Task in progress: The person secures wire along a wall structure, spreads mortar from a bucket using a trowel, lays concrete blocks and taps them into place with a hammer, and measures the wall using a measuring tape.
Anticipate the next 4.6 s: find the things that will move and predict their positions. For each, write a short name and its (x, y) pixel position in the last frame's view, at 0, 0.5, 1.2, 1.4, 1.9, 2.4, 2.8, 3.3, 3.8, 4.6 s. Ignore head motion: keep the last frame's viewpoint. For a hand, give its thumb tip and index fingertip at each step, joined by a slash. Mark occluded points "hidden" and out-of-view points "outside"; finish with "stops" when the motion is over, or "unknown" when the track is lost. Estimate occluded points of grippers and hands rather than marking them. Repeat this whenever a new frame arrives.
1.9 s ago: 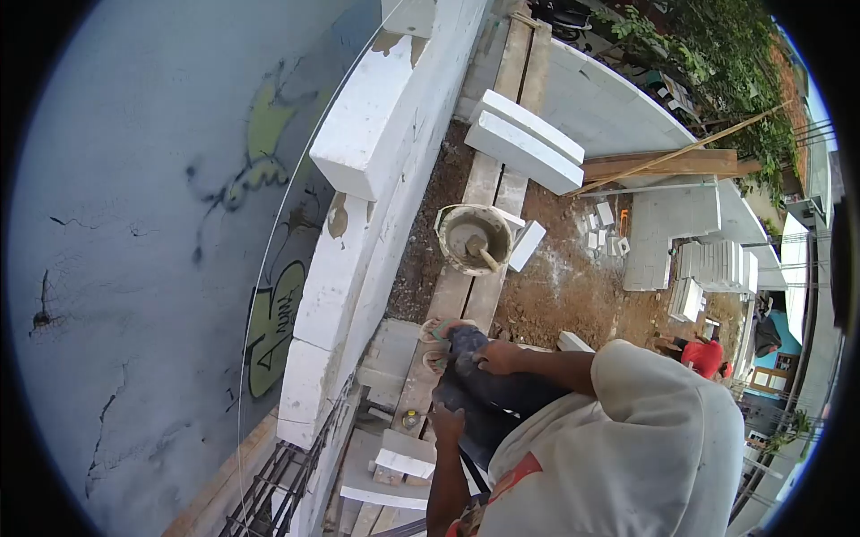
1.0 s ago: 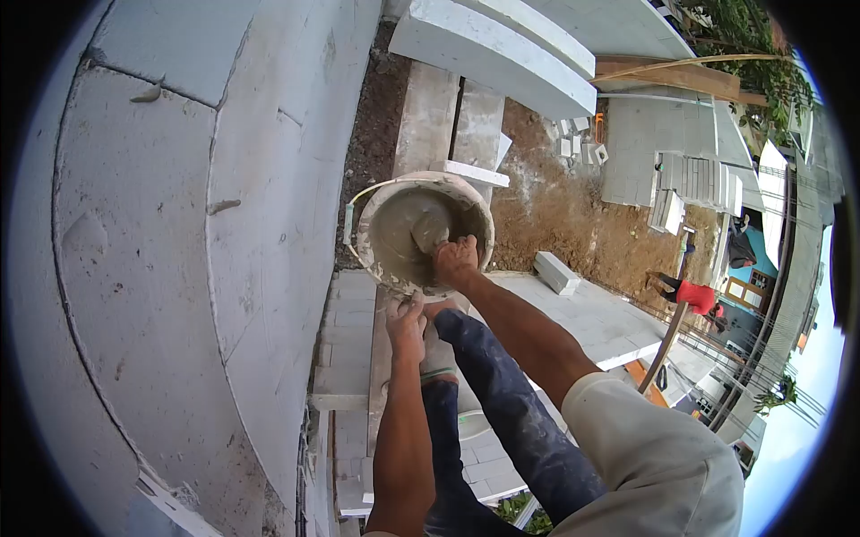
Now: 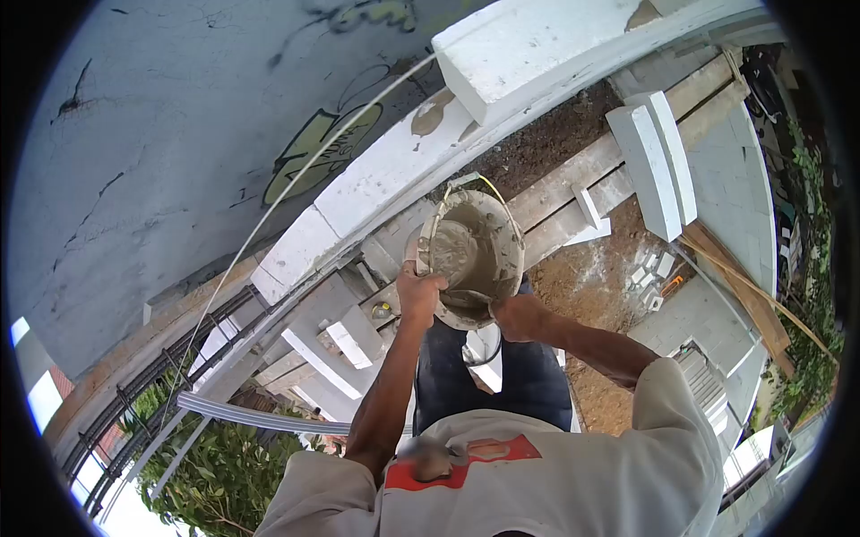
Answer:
mortar bucket: (466, 259) (288, 406) (293, 441) (302, 432) (259, 493) (272, 489) (281, 456) (290, 452) (264, 489) (306, 422)
wooden-handled trowel: (473, 303) (340, 405) (244, 318) (290, 246) (331, 404) (342, 455) (271, 347) (385, 162) (346, 399) (364, 363)
left hand: (442, 278)/(431, 257) (384, 372)/(373, 358) (363, 414)/(377, 410) (373, 405)/(370, 400) (341, 416)/(332, 400) (349, 406)/(340, 391) (364, 406)/(359, 405) (364, 412)/(355, 408) (352, 410)/(341, 397) (374, 393)/(365, 384)
right hand: (501, 326)/(502, 315) (437, 375)/(448, 354) (316, 290)/(293, 270) (371, 235)/(347, 208) (417, 362)/(411, 353) (428, 409)/(442, 396) (366, 320)/(363, 297) (447, 177)/(449, 161) (434, 356)/(429, 339) (445, 350)/(451, 351)

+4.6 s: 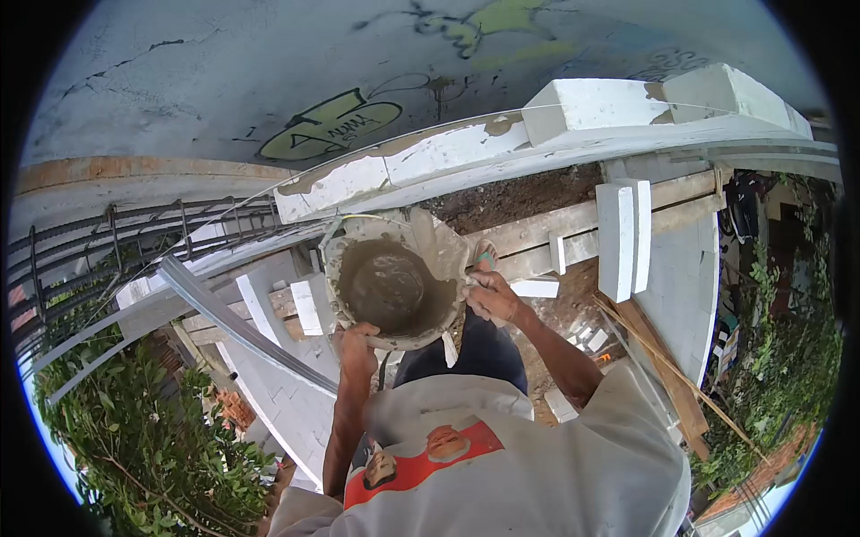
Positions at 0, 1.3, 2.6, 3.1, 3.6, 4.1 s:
mortar bucket: (395, 279) (381, 298) (380, 322) (375, 322) (381, 310) (422, 276)
wooden-handled trowel: (446, 252) (412, 285) (362, 210) (330, 230) (398, 263) (445, 308)
left hand: (372, 329)/(364, 319) (366, 338)/(356, 325) (376, 366)/(372, 362) (370, 364)/(364, 355) (372, 352)/(367, 347) (400, 313)/(385, 299)
right hand: (461, 295)/(464, 300) (449, 308)/(449, 294) (383, 238)/(384, 224) (362, 248)/(356, 236) (436, 281)/(434, 265) (488, 317)/(484, 311)

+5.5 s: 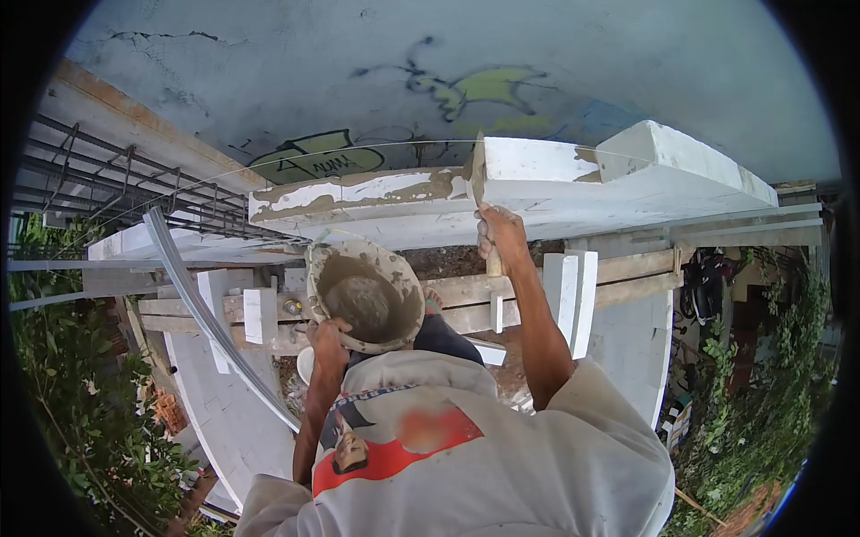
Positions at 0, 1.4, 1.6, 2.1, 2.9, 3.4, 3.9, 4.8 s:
mortar bucket: (364, 295) (370, 282) (374, 290) (426, 298) (417, 302) stops
wooden-handled trowel: (480, 181) (486, 200) (437, 277) (415, 314) (408, 321) stops
white concrete block: (560, 295) (560, 295) (560, 295) (560, 295) (560, 295) (564, 297) (558, 300) (480, 323)
left hand: (336, 326)/(342, 329) (344, 310)/(340, 302) (346, 310)/(346, 296) (397, 306)/(396, 299) (389, 308)/(386, 305) (397, 323)/(376, 319) (435, 311)/(418, 302) (464, 289)/(484, 302)
right hand: (483, 207)/(480, 219) (497, 231)/(490, 241) (435, 311)/(438, 319) (421, 327)/(426, 325) (479, 308)/(486, 305) (559, 312)/(579, 305) (558, 314)/(573, 307) (502, 356)/(526, 325)

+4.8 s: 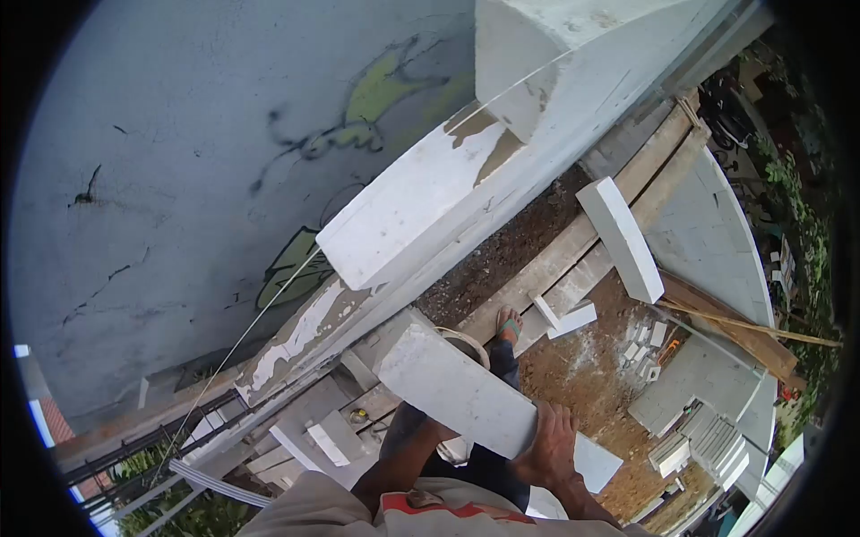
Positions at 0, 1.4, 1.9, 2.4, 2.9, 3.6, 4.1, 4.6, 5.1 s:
white concrete block: (490, 409) (273, 401) (255, 367) (259, 360) (268, 351) stops
left hand: (457, 374)/(491, 371) (276, 439)/(288, 412) (262, 403)/(281, 378) (262, 391)/(283, 366) (282, 399)/(305, 383) (384, 452)/(386, 449) (376, 472)/(381, 465) (405, 462)/(407, 458) (411, 422)/(414, 432)
right hand: (518, 458)/(532, 410) (258, 439)/(215, 434) (249, 411)/(204, 391) (252, 398)/(203, 386) (254, 411)/(197, 403) (550, 421)/(571, 424) (453, 424)/(468, 426) (475, 427)/(459, 395) (463, 391)/(449, 362)

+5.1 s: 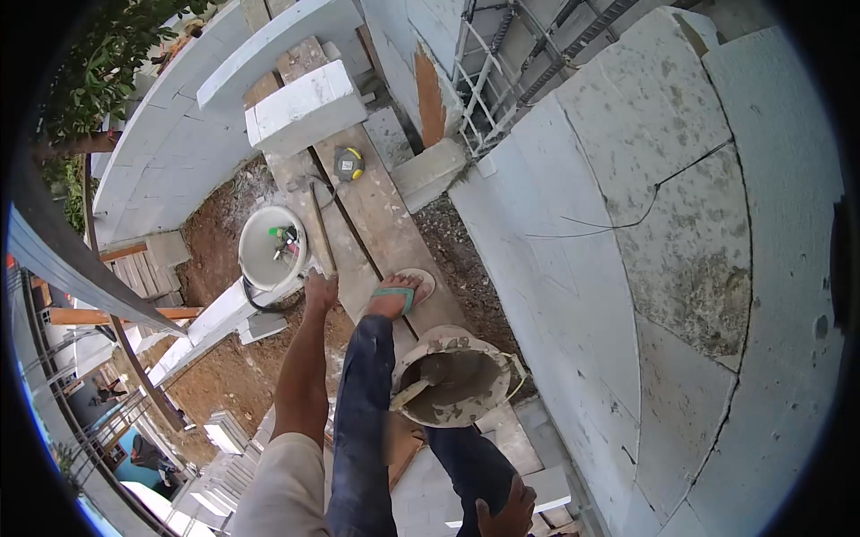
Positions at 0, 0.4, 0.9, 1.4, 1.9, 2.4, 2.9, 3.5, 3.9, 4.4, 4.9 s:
claw hammer: (320, 228) (316, 222) (301, 238) hidden hidden hidden hidden hidden hidden hidden hidden
left hand: (336, 276)/(312, 270) (335, 263)/(319, 258) (334, 289)/(333, 291) unknown

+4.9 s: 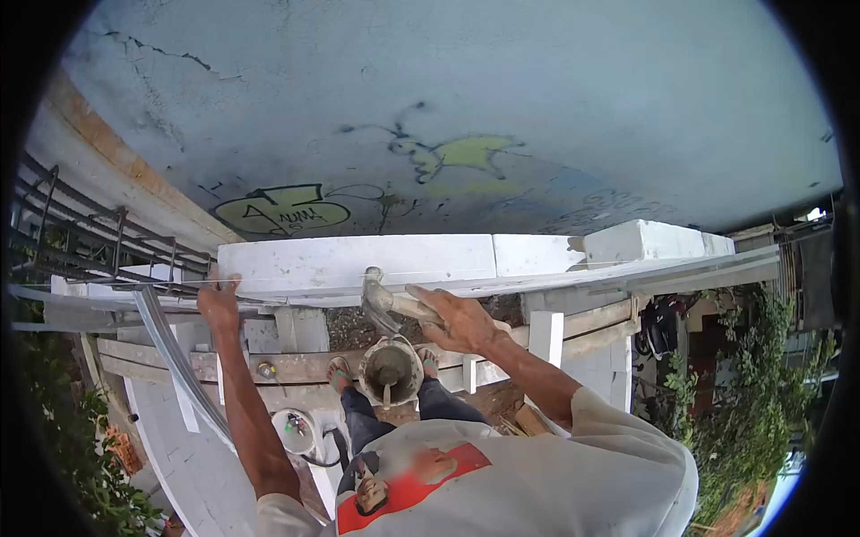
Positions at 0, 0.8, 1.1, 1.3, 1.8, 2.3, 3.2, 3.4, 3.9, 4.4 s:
claw hammer: (410, 307) (697, 262) (682, 245) (683, 258) hidden hidden hidden hidden (683, 290) (683, 290)
yellow and black tape measure: (266, 369) (266, 369) (266, 369) (266, 369) (266, 369) (265, 371) (324, 390) (330, 384) (425, 370) (528, 365)
left hand: (236, 278)/(218, 267) (376, 388)/(369, 392) (365, 409)/(362, 413) (379, 421)/(375, 433) (384, 419)/(361, 423) (346, 423)/(342, 428) (346, 425)/(341, 430) (342, 424)/(339, 430) (412, 391)/(411, 384) (287, 333)/(287, 327)
right hand: (429, 330)/(416, 287) (689, 272)/(697, 265) (678, 256)/(686, 251) (670, 270)/(676, 261) (383, 373)/(385, 369) (270, 377)/(260, 363) (313, 396)/(312, 387) (326, 394)/(320, 391) (431, 396)/(414, 366) (532, 371)/(523, 346)

